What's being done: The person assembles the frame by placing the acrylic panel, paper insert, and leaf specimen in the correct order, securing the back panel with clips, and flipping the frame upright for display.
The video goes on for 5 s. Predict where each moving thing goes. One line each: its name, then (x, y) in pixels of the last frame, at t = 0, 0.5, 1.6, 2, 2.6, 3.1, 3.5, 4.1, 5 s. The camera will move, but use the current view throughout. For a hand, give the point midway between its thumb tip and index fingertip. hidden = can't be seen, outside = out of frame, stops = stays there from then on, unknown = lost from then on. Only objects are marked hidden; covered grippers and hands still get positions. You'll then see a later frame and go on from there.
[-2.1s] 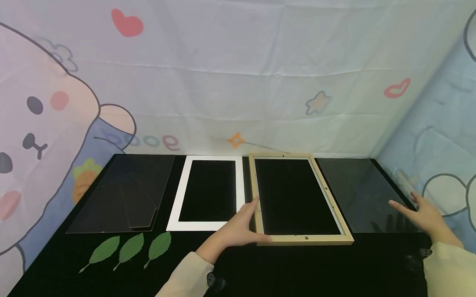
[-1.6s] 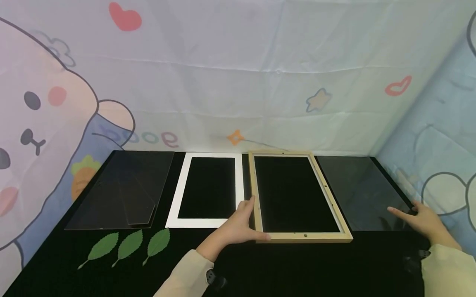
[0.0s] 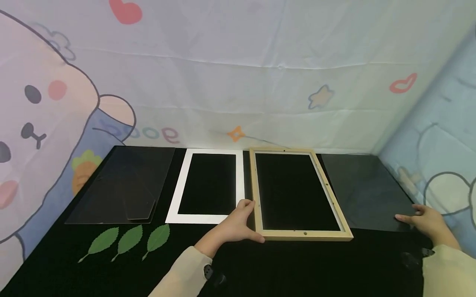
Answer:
clear acrylic panel: (368, 190) (370, 190) (380, 184) (378, 182) (357, 177) (339, 175) (323, 181) (310, 185) (304, 183)
left hand: (257, 214) (257, 214) (257, 214) (257, 214) (261, 202) (272, 190) (270, 185) (270, 189) (263, 183)
right hand: (394, 205) (399, 202) (417, 189) (417, 187) (394, 184) (379, 188) (363, 190) (348, 193) (340, 193)

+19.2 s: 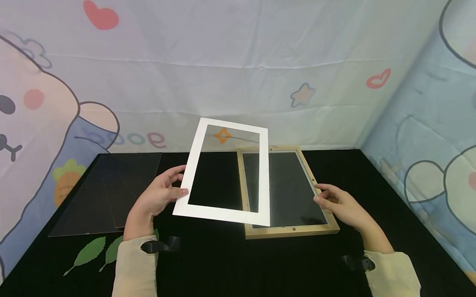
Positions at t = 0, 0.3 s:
white paper mat insert: (227, 167) (241, 169)
left hand: (190, 176) (203, 178)

